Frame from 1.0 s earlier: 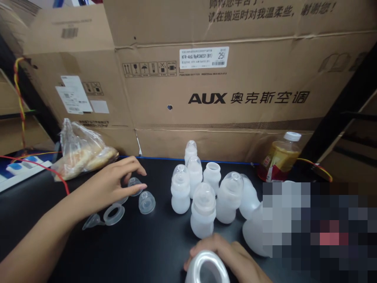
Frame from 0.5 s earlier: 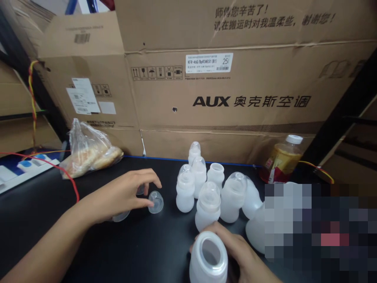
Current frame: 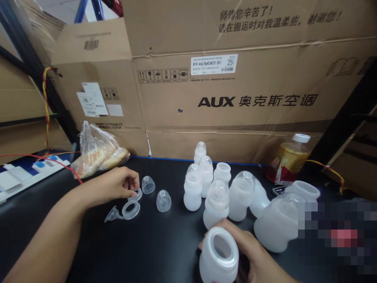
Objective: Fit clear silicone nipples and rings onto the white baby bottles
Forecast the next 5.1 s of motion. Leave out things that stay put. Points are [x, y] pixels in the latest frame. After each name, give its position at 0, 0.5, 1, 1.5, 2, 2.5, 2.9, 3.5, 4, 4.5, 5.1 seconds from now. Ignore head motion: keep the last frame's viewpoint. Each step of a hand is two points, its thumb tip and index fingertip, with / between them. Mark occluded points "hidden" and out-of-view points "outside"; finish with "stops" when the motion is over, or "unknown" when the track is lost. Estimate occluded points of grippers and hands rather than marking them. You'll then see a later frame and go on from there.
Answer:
white baby bottle: [219, 258] [218, 259] [219, 260] [220, 260] [219, 260] [217, 262] [217, 266] [217, 263] [217, 263] [216, 263] [214, 264]
clear silicone nipple: [113, 214] [113, 214] [113, 214] [113, 214] [114, 216] [122, 182] [215, 248] [219, 247] [217, 245] [219, 247] [216, 249]
left hand: [140, 194]/[135, 192] [148, 174]/[145, 177] [159, 196]/[158, 191] [121, 211]/[127, 196] [111, 220]/[126, 202] [125, 189]/[132, 175] outside/[220, 208] [231, 280]/[228, 226] [225, 272]/[227, 232] [225, 269]/[231, 233] [221, 279]/[226, 232]
right hand: outside/[211, 256] outside/[212, 258] outside/[214, 256] outside/[211, 256] outside/[212, 257] outside/[213, 259] outside/[207, 257] outside/[197, 243] outside/[196, 244] outside/[195, 243] outside/[198, 250]

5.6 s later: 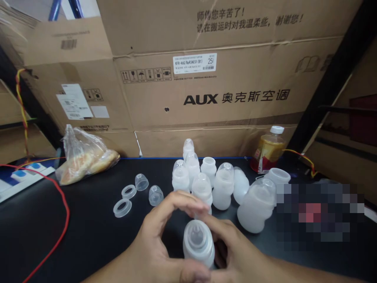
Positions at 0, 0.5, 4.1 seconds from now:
white baby bottle: [199, 248] [200, 243] [211, 223]
clear silicone nipple: [197, 234] [198, 226] hidden
clear dome bottle cap: [156, 196] [156, 196] [211, 210]
left hand: [208, 282]/[200, 210] [162, 198]/[162, 190] [219, 235]/[239, 220]
right hand: outside/[191, 243] outside/[202, 240] unknown

